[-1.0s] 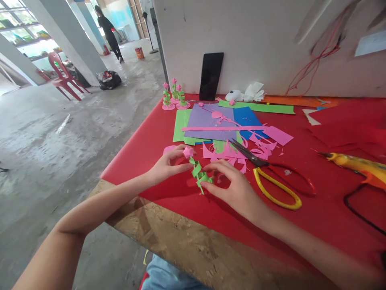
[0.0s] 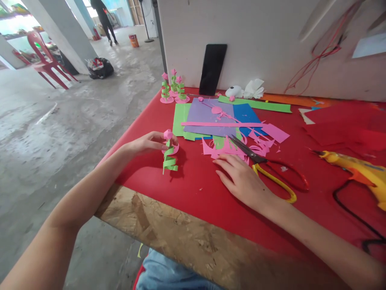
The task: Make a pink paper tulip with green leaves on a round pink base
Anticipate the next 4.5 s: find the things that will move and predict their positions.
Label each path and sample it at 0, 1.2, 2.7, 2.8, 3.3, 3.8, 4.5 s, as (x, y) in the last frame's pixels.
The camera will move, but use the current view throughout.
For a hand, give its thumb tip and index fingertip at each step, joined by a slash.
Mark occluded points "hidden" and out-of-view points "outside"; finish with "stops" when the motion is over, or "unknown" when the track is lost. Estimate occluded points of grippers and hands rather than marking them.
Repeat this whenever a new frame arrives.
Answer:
pink paper tulip with green leaves: (169, 152) (197, 147) (209, 160) stops
round pink paper base: (173, 148) (205, 171) stops
left hand: (170, 149)/(171, 148) (199, 149)/(198, 147) (209, 162)/(212, 157) (209, 162)/(212, 157) (209, 162)/(212, 159) (210, 163)/(213, 156) (207, 167)/(204, 164)
right hand: (219, 168)/(212, 163) (222, 180)/(211, 177) (226, 176)/(222, 174) (226, 170)/(222, 167) (212, 160)/(212, 159) stops

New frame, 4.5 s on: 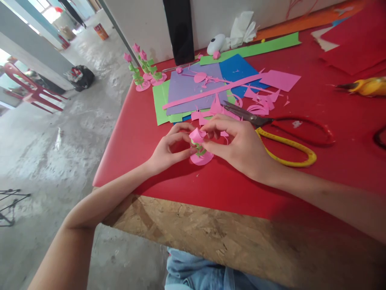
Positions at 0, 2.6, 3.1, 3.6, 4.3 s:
pink paper tulip with green leaves: (199, 143) (197, 141) (196, 140) (196, 137) (190, 130)
yellow hot glue gun: (374, 87) hidden (249, 148) (252, 144) (249, 146)
left hand: (196, 151)/(193, 148) (197, 149)/(193, 148) (197, 148)/(192, 147) (196, 146)/(191, 147) (194, 141)/(189, 143)

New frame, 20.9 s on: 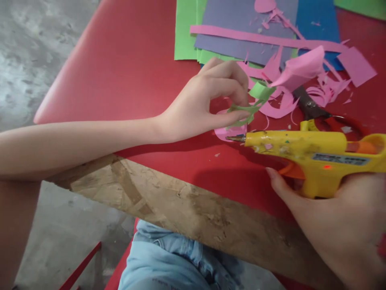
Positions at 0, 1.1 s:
left hand: (253, 121)/(231, 113) (246, 112)/(235, 115)

